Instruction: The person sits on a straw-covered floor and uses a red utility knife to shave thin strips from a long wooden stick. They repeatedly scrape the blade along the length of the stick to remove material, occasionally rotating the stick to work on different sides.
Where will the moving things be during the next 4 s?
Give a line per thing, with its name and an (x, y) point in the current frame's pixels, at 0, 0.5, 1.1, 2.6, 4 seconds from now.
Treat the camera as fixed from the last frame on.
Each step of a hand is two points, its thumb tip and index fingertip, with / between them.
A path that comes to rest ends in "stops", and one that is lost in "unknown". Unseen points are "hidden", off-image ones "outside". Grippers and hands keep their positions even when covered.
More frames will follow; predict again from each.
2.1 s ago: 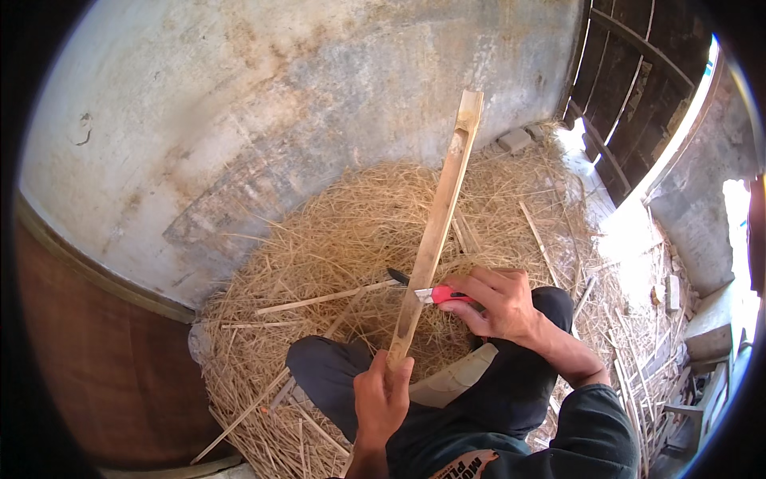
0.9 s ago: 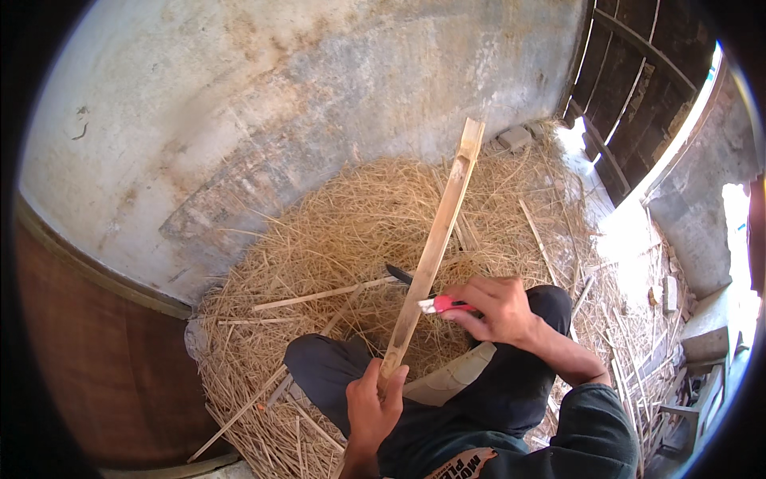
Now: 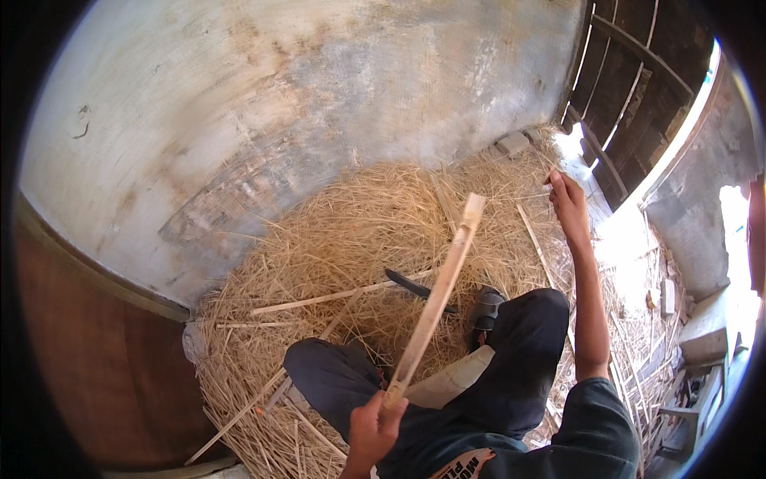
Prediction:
long split bamboo stick: (433, 309) (294, 248) (201, 305) (456, 260) (427, 241)
red utility knife: (549, 181) (503, 247) (492, 240) (487, 258) (439, 301)
left hand: (404, 400)/(397, 400) (300, 342)/(293, 342) (158, 374)/(163, 333) (428, 330)/(415, 309) (409, 327)/(405, 317)
right hand: (546, 173)/(539, 179) (495, 266)/(508, 248) (477, 251)/(479, 232) (454, 261)/(438, 264) (436, 312)/(437, 287)

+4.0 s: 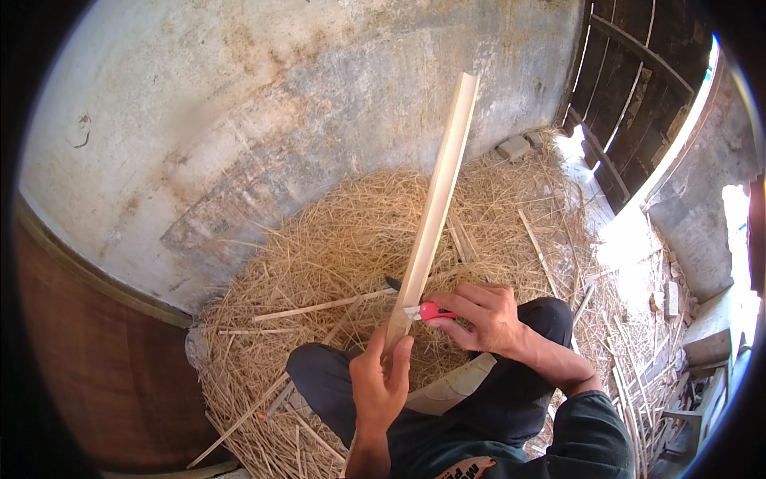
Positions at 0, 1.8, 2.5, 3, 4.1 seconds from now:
long split bamboo stick: (424, 251) (408, 256) (401, 259) stops
red utility knife: (436, 311) (423, 319) (420, 313) (418, 310) (422, 301)
left hand: (406, 337)/(402, 327) (396, 351)/(392, 345) (394, 348)/(390, 338) stops
right hand: (432, 323)/(433, 298) (420, 328)/(423, 303) (419, 321)/(420, 298) (417, 319)/(418, 294) (420, 312)/(419, 288)

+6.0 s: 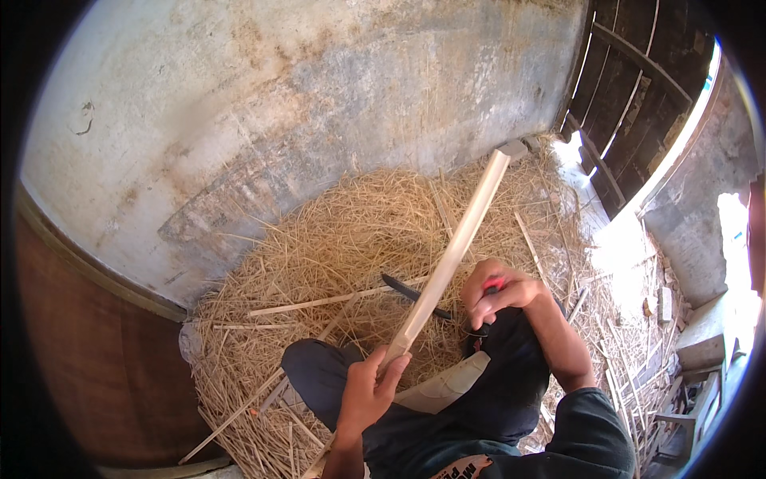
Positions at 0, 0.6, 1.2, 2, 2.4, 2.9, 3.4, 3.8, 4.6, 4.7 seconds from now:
long split bamboo stick: (433, 291) (424, 261) (432, 254) (434, 260) (433, 303) (433, 262) (435, 259) (434, 260) (430, 299) (426, 299)
red utility knife: (493, 285) (459, 290) (436, 314) (445, 305) (551, 183) (445, 313) (440, 320) (445, 310) (496, 212) (493, 212)
left hand: (403, 359)/(404, 356) (397, 349)/(401, 349) (408, 343)/(405, 339) (407, 350)/(403, 349) (401, 382)/(400, 382) (400, 355)/(403, 357) (406, 350)/(401, 354) (403, 356)/(398, 359) (401, 382)/(395, 387) (400, 383)/(394, 386)
right hand: (480, 314)/(474, 321) (454, 300)/(453, 284) (429, 326)/(436, 304) (437, 316)/(448, 294) (550, 184)/(549, 184) (435, 325)/(444, 303) (430, 330)/(442, 309) (438, 320)/(448, 299) (488, 217)/(497, 207) (483, 217)/(492, 205)

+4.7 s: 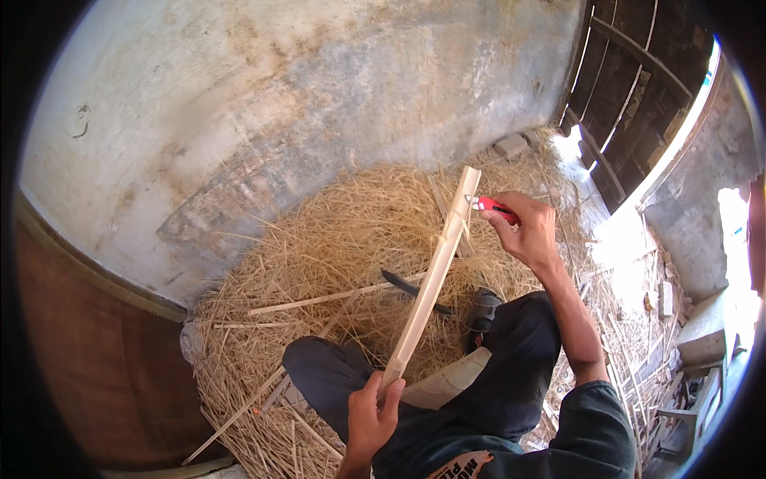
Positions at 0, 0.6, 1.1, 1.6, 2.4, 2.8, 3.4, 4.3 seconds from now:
long split bamboo stick: (427, 296) (411, 299) (413, 298) (408, 302) (418, 329) (415, 344) (369, 337) (418, 324)
red utility knife: (493, 207) (474, 213) (478, 215) (543, 189) (492, 235) (517, 250) (556, 180) (507, 227)
left hand: (402, 380)/(395, 384) (393, 380)/(388, 384) (408, 329)/(407, 312) (405, 327)/(407, 316) (409, 351)/(414, 336) (397, 371)/(402, 357) (362, 374)/(375, 366) (409, 348)/(418, 349)
right hand: (484, 212)/(492, 200) (465, 214)/(473, 212) (468, 220)/(468, 213) (519, 183)/(507, 174) (499, 244)/(481, 248) (509, 277)/(509, 289) (542, 186)/(549, 176) (468, 237)/(463, 223)

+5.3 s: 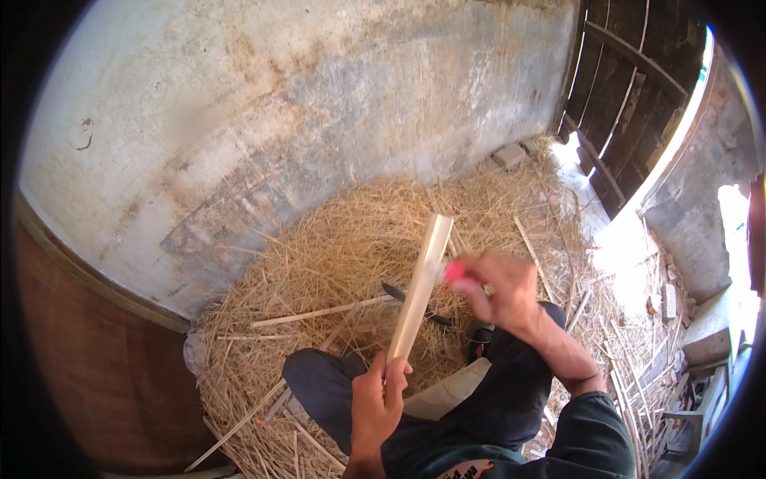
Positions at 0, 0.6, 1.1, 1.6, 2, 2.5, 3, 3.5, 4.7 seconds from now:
long split bamboo stick: (403, 335) (394, 362) (397, 339) (397, 341) (396, 346) (404, 354) (406, 359) (403, 361) (380, 342)
red utility knife: (458, 272) (448, 284) (440, 294) (451, 262) (456, 263) (466, 269) (472, 277) (479, 276) (461, 274)
left hand: (399, 360)/(406, 367) (384, 385)/(393, 396) (391, 363)/(396, 371) (391, 369)/(396, 376) (389, 374)/(391, 380) (391, 381)/(399, 394) (394, 388)/(402, 398) (392, 386)/(399, 397) (381, 350)/(383, 358)
right hand: (451, 285)/(458, 263) (563, 169)/(554, 169) (434, 308)/(439, 286) (447, 273)/(454, 257) (447, 274)/(457, 255) (454, 278)/(467, 258) (463, 286)/(476, 263) (468, 282)/(481, 261) (459, 279)/(467, 274)

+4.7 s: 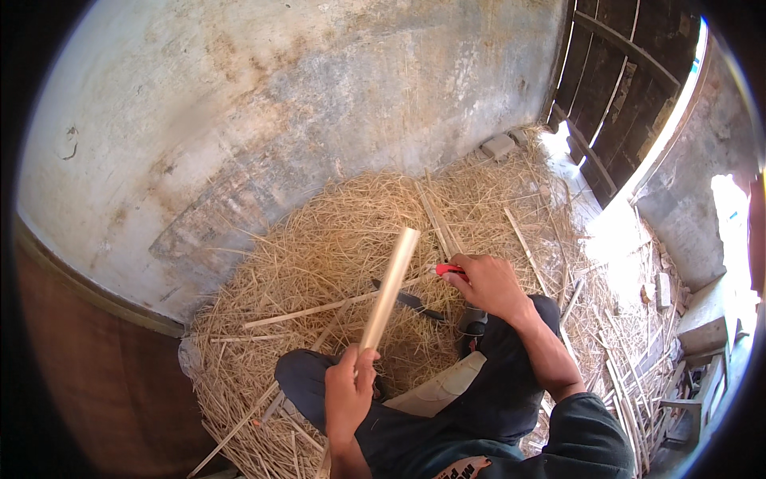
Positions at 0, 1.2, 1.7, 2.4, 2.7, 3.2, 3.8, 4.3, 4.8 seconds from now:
long split bamboo stick: (370, 341) (396, 350) (398, 340) (411, 254) (423, 257) (423, 252) (427, 268) (406, 272) (417, 264)
red utility knife: (450, 269) (487, 237) (512, 209) (435, 320) (425, 325) (422, 324) (455, 259) (443, 295) (419, 324)
left hand: (370, 350)/(374, 357) (396, 390)/(387, 365) (368, 397)/(376, 401) (373, 356)/(393, 374) (383, 352)/(398, 375) (387, 349)/(399, 370) (392, 359)/(400, 380) (380, 358)/(387, 372) (395, 349)/(389, 356)
right hand: (448, 275)/(456, 269) (453, 252)/(450, 244) (484, 206)/(476, 202) (426, 334)/(431, 309) (420, 338)/(423, 313) (416, 337)/(423, 311) (449, 271)/(455, 255) (440, 304)/(444, 287) (415, 338)/(418, 314)

